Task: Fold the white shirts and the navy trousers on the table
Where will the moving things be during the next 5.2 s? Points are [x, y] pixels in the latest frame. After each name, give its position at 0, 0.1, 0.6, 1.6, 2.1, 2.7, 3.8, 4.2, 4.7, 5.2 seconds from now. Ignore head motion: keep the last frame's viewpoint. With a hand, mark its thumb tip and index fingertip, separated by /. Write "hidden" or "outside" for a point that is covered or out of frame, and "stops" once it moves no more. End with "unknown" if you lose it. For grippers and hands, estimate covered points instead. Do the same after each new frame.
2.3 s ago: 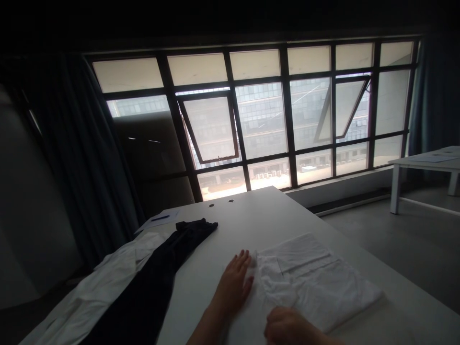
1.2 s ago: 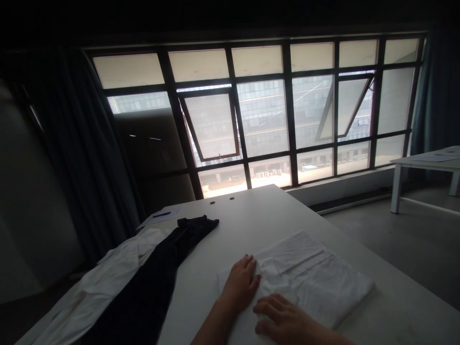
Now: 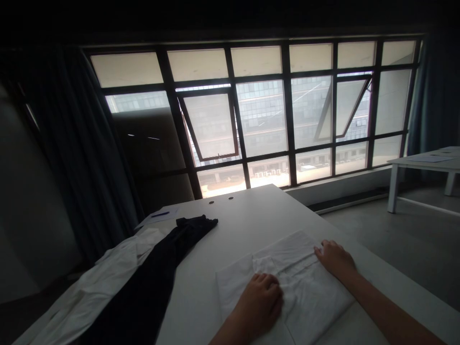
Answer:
folded white shirt: [289, 286] [289, 286] [289, 286] [288, 284] [286, 281] [267, 295] [251, 305] stops
left hand: [282, 302]/[284, 299] [282, 302]/[286, 301] [288, 318]/[287, 282] [285, 304]/[271, 267] [286, 305]/[272, 267] [239, 242]/[253, 248] [232, 285]/[229, 293] [228, 263]/[224, 273] [225, 266]/[224, 270] [224, 262]/[223, 268]
right hand: [317, 248]/[324, 249] [317, 248]/[322, 249] [315, 245]/[320, 251] [316, 243]/[321, 250] [307, 237]/[306, 238] unknown

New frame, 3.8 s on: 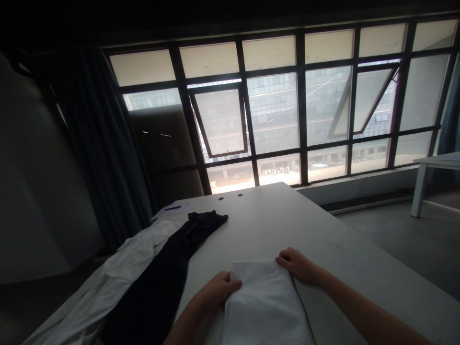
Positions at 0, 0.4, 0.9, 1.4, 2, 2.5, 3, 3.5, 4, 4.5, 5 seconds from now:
folded white shirt: [264, 303] [264, 306] [263, 305] [263, 305] [264, 304] [264, 302] [261, 295] [240, 283] stops
left hand: [245, 282]/[242, 289] [240, 260]/[236, 268] [237, 262]/[236, 265] [236, 257]/[235, 264] [235, 261]/[235, 264] [237, 261]/[239, 259] [255, 283]/[243, 258] [264, 289]/[263, 283] [263, 292]/[270, 288] [226, 322]/[229, 330] [223, 321]/[225, 331]
right hand: [277, 258]/[282, 266] [278, 257]/[279, 263] [280, 257]/[281, 264] [281, 257]/[284, 263] [282, 256]/[284, 259] [262, 302]/[257, 272] [277, 265]/[271, 254] [285, 301]/[266, 282] [285, 291]/[276, 286] [288, 291]/[276, 288] [288, 293]/[276, 291]

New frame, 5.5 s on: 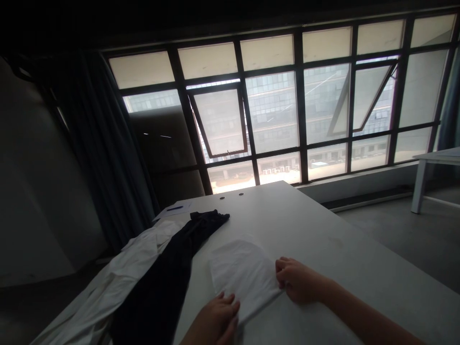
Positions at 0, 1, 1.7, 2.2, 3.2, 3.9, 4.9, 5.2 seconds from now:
folded white shirt: [244, 279] [253, 287] [257, 294] [256, 295] [267, 299] [267, 300] [270, 295] [265, 290]
left hand: [234, 326]/[243, 322] [248, 332]/[248, 309] [264, 338]/[263, 296] [253, 278]/[243, 256] [254, 286]/[246, 262] [256, 281]/[246, 259] [283, 332]/[270, 281] [275, 312]/[258, 268]
right hand: [292, 289]/[283, 293] [262, 334]/[267, 317] [267, 281]/[257, 262] [266, 289]/[258, 264] [272, 267]/[272, 251] [273, 267]/[272, 252] [272, 275]/[265, 258] [274, 276]/[263, 258]

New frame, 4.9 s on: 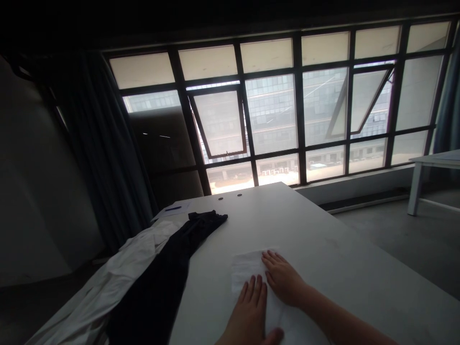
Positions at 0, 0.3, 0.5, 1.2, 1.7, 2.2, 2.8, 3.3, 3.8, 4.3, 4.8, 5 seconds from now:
folded white shirt: [266, 295] [261, 290] [253, 286] [252, 283] [251, 284] [256, 287] [252, 292] [258, 297] [263, 304] [265, 297] [264, 295] [258, 273]
left hand: [277, 331]/[265, 281] [270, 312]/[255, 269] [262, 297]/[248, 265] [271, 324]/[258, 276] [263, 332]/[244, 275] [257, 315]/[249, 293] [256, 307]/[239, 272] [256, 300]/[255, 279] [260, 311]/[246, 273] [250, 303]/[242, 272] [240, 289]/[231, 264] [234, 282]/[232, 263]
right hand: [268, 275]/[261, 258] [270, 277]/[259, 259] [262, 290]/[255, 269] [263, 290]/[257, 267] [264, 306]/[253, 274] [269, 318]/[263, 313] [259, 307]/[257, 273] [261, 301]/[259, 290] [266, 287]/[266, 262] [246, 326]/[235, 301] unknown

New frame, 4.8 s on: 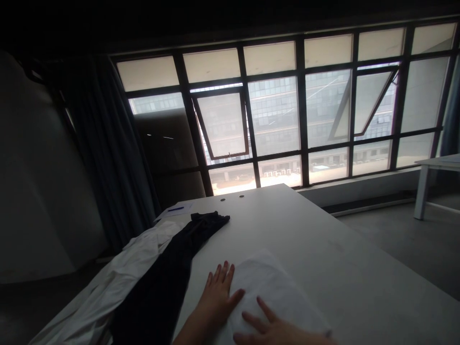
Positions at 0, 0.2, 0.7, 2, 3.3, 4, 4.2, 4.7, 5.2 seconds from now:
folded white shirt: [267, 297] [261, 274] [276, 261] [304, 219] [302, 214] stops
navy trousers: [168, 275] [168, 275] [168, 275] [168, 275] [168, 275] [168, 275] [168, 269] [202, 279] [235, 276]
left hand: [242, 290]/[233, 265] [237, 283]/[235, 264] [260, 302]/[264, 303] [250, 303]/[258, 299] [251, 303]/[259, 298] [197, 267]/[191, 261] [189, 270]/[190, 271] [243, 295]/[242, 292] [261, 327]/[264, 287]

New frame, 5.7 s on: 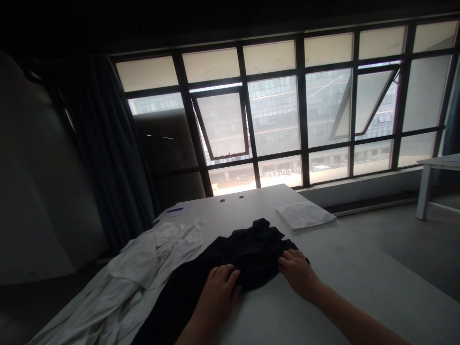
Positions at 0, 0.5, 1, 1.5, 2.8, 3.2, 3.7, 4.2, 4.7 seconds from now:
navy trousers: [223, 262] [233, 255] [241, 247] [248, 268] [252, 272] [249, 265] [253, 268] [252, 292] [252, 293]
left hand: [234, 287]/[240, 273] [198, 278]/[207, 259] [165, 246]/[165, 245] [248, 308]/[246, 288] [181, 308]/[191, 289] [190, 265]/[194, 260] [195, 300]/[204, 279] [187, 270]/[190, 255] [199, 327]/[207, 290]
right hand: [282, 266]/[281, 268] [304, 228]/[302, 228] [308, 216]/[310, 222] [307, 270]/[303, 260] [322, 259]/[320, 249] [311, 241]/[305, 238] [310, 260]/[302, 255] [319, 233]/[314, 230] [306, 301]/[300, 284]

